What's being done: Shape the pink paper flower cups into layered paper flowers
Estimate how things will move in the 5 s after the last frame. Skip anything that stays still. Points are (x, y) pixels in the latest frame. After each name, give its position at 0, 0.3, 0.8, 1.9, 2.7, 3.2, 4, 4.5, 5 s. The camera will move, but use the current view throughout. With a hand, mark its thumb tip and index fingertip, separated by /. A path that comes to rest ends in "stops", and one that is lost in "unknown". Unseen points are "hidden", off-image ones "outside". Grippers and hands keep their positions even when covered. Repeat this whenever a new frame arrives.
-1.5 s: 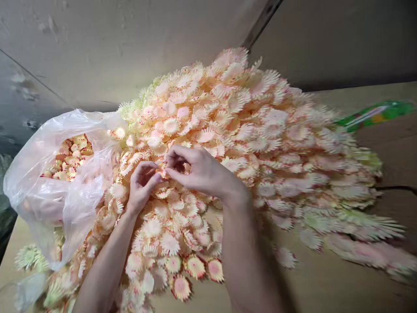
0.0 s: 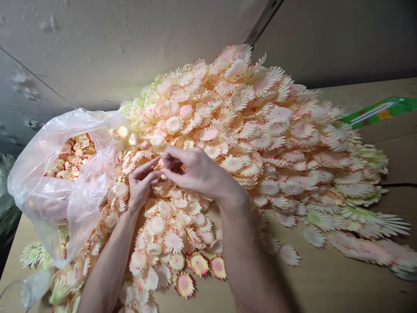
left hand: (161, 172)/(158, 161) (166, 173)/(164, 166) (160, 170)/(156, 169) (162, 172)/(158, 173) (162, 172)/(164, 162) (169, 179)/(163, 161) (168, 181)/(163, 162) (155, 173)/(160, 164) (155, 174)/(161, 168)
right hand: (167, 171)/(167, 170) (171, 170)/(166, 168) (163, 173)/(157, 173) (165, 174)/(159, 173) (173, 167)/(170, 165) (172, 168)/(175, 173) (170, 167)/(171, 164) (163, 177)/(155, 170) (166, 177)/(158, 170)

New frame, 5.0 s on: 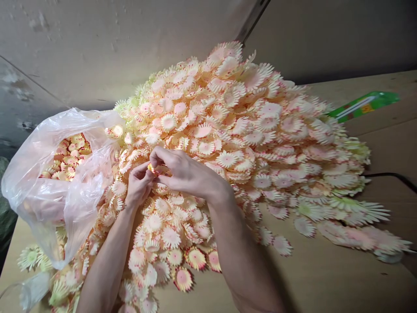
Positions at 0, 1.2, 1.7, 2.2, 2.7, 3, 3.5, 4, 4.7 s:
left hand: (151, 173)/(156, 166) (150, 170)/(154, 161) (149, 170)/(151, 179) (148, 169)/(149, 177) (146, 166)/(147, 173) (149, 166)/(146, 172) (143, 161)/(150, 158) (145, 168)/(148, 167) (138, 172)/(148, 166)
right hand: (162, 175)/(154, 169) (155, 175)/(155, 164) (157, 176)/(157, 166) (151, 180)/(155, 171) (149, 178)/(157, 178) (153, 173)/(151, 181) (149, 172)/(152, 177) (153, 180)/(155, 177) (148, 169)/(151, 172)

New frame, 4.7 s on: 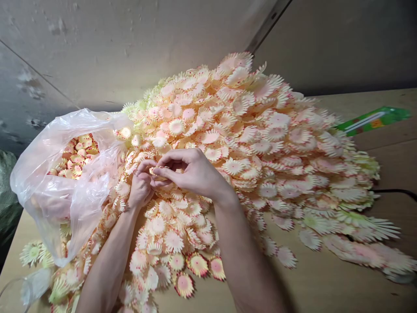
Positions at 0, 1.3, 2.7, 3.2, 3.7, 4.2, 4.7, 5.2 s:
red-edged paper flower stack: (154, 171) (157, 167) (120, 138) hidden hidden hidden hidden hidden
red-edged paper flower stack: (218, 269) (218, 269) (218, 269) (218, 269) (248, 283) outside (237, 281) (243, 268)
left hand: (145, 173)/(154, 168) (152, 164)/(153, 169) (172, 178)/(166, 170) (168, 170)/(166, 171) (165, 170)/(162, 174) (177, 166)/(173, 176) outside/(163, 299) (156, 219)/(167, 199)
right hand: (156, 171)/(158, 175) (182, 138)/(191, 132) (148, 166)/(152, 145) (214, 236)/(227, 252) (255, 283)/(255, 292) outside (245, 287)/(240, 281) (249, 274)/(243, 269)

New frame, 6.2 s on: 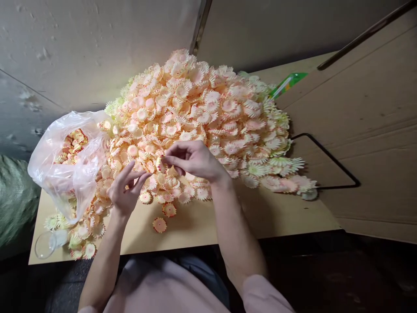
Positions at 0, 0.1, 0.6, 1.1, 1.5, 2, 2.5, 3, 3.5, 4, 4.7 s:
red-edged paper flower stack: (161, 163) (158, 156) (144, 155) (139, 162) (137, 162) (138, 161) (139, 161) (143, 164) (145, 166) stops
left hand: (148, 178)/(132, 164) (146, 167)/(123, 151) (151, 171)/(140, 152) (142, 169)/(138, 159) (138, 168)/(132, 161) (137, 169)/(132, 163) (145, 173)/(137, 158) (150, 174)/(144, 159) (148, 171)/(147, 163) (150, 173)/(146, 160) (148, 169)/(148, 161)
right hand: (162, 164)/(166, 163) (157, 155)/(163, 155) (147, 157)/(149, 159) (145, 156)/(148, 160) (144, 166)/(138, 162) (142, 164)/(142, 167) (142, 161)/(138, 159) (144, 152)/(147, 157) (150, 164)/(151, 162) stops

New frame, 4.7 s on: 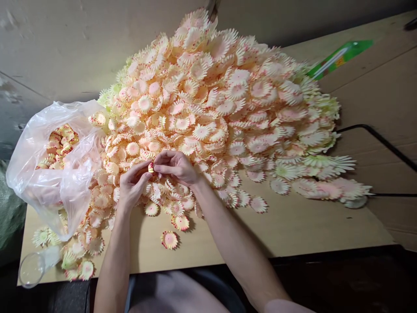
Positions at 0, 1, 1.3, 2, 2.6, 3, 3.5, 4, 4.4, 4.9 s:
left hand: (151, 174)/(151, 163) (149, 171)/(145, 164) (148, 171)/(146, 174) (149, 173)/(148, 176) stops

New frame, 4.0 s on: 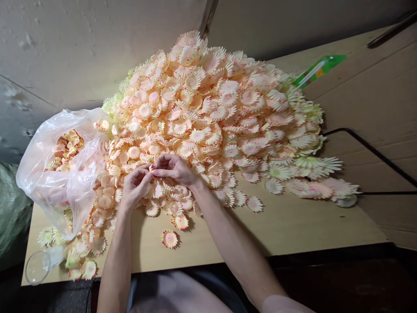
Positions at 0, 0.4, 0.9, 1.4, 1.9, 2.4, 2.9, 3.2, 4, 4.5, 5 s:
red-edged paper flower stack: (152, 169) (152, 169) (152, 169) (151, 171) (153, 170) (153, 168) (158, 168) (160, 166) (153, 167) (141, 173) (146, 170)
single pale pink paper flower cup: hidden hidden hidden hidden hidden hidden hidden (166, 160) (157, 163) (198, 141) (214, 154)
left hand: (152, 174)/(151, 178) (151, 175)/(152, 178) (150, 175)/(151, 177) (152, 175)/(150, 180) (150, 174)/(153, 177) (152, 175)/(155, 177) (152, 176)/(154, 179) (153, 175)/(152, 180) (150, 172)/(148, 181) (137, 172)/(141, 179) (148, 173)/(146, 165)
right hand: (154, 175)/(157, 170) (155, 174)/(158, 168) (155, 174)/(159, 168) (154, 178)/(158, 171) (156, 172)/(159, 168) (155, 173)/(161, 165) (163, 166)/(172, 162) (169, 158)/(180, 156) (159, 165)/(165, 160) (205, 137)/(214, 139) (155, 174)/(158, 164)

